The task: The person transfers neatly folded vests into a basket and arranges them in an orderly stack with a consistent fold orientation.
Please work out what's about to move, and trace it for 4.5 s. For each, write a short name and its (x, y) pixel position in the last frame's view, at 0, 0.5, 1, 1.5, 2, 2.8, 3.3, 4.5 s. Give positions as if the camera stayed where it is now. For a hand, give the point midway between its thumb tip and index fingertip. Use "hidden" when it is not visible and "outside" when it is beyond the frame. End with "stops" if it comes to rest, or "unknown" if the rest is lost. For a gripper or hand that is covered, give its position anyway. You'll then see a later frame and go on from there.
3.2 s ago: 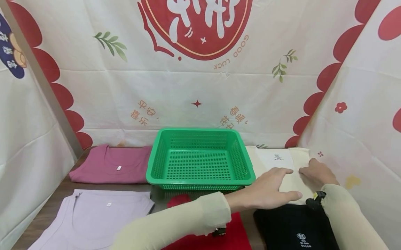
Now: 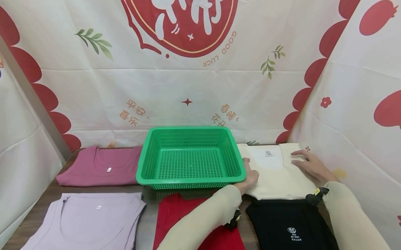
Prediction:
cream folded vest: (276, 171) (277, 171) (281, 169) (287, 164) (284, 153) (254, 139) (224, 140) (195, 150)
left hand: (258, 166) (260, 164) (265, 159) (274, 156) (270, 144) (230, 129) (197, 131) (173, 143)
right hand: (298, 158) (299, 159) (303, 153) (310, 145) (306, 134) (285, 121) (259, 124) (229, 135)

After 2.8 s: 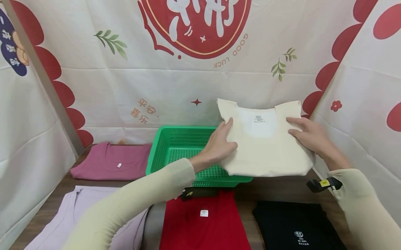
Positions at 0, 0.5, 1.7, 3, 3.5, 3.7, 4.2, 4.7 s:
cream folded vest: (263, 140) (234, 140) (204, 149) (200, 150) stops
left hand: (239, 130) (207, 131) (182, 142) (179, 147) (179, 149) stops
right hand: (294, 124) (268, 125) (237, 136) (232, 142) (232, 143) (231, 144) (230, 146) (228, 147)

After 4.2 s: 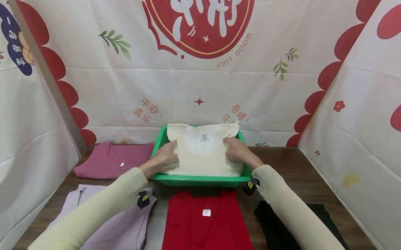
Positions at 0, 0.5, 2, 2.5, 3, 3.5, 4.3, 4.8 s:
left hand: (182, 150) (182, 150) (184, 152) (183, 152) (183, 157) (181, 161) (188, 154) (190, 154)
right hand: (232, 145) (230, 146) (229, 152) (228, 154) (229, 159) (231, 159) (229, 156) (229, 148)

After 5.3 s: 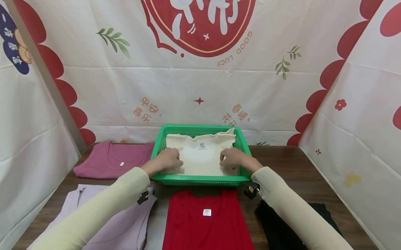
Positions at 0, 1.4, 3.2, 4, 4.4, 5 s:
black folded vest: (281, 230) (281, 230) (281, 230) (291, 217) stops
left hand: (184, 164) (209, 144) (281, 239) (269, 215) (268, 209) (272, 215)
right hand: (227, 163) (252, 160) (333, 227) (318, 206) (315, 210) (314, 211)

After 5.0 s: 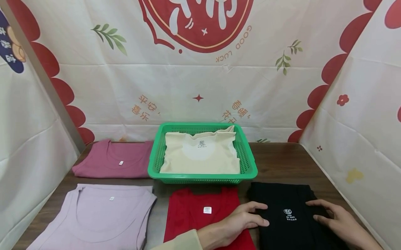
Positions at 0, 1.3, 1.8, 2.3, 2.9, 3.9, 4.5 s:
black folded vest: (291, 217) (302, 216) (304, 207) (279, 186) (232, 157) (206, 142) (205, 145)
left hand: (273, 213) (282, 213) (274, 196) (252, 177) (207, 150) (185, 140) (185, 142)
right hand: (315, 208) (325, 198) (329, 186) (305, 166) (261, 140) (237, 135) (234, 138)

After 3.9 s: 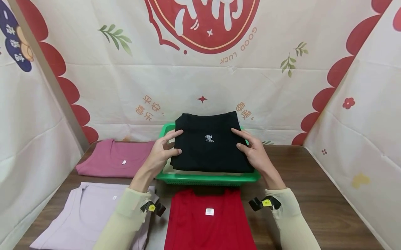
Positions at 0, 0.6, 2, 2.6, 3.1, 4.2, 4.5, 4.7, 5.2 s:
black folded vest: (211, 142) (209, 146) (209, 148) (209, 149) (208, 150) stops
right hand: (241, 137) (238, 140) (237, 141) (237, 142) (237, 143) (235, 145) stops

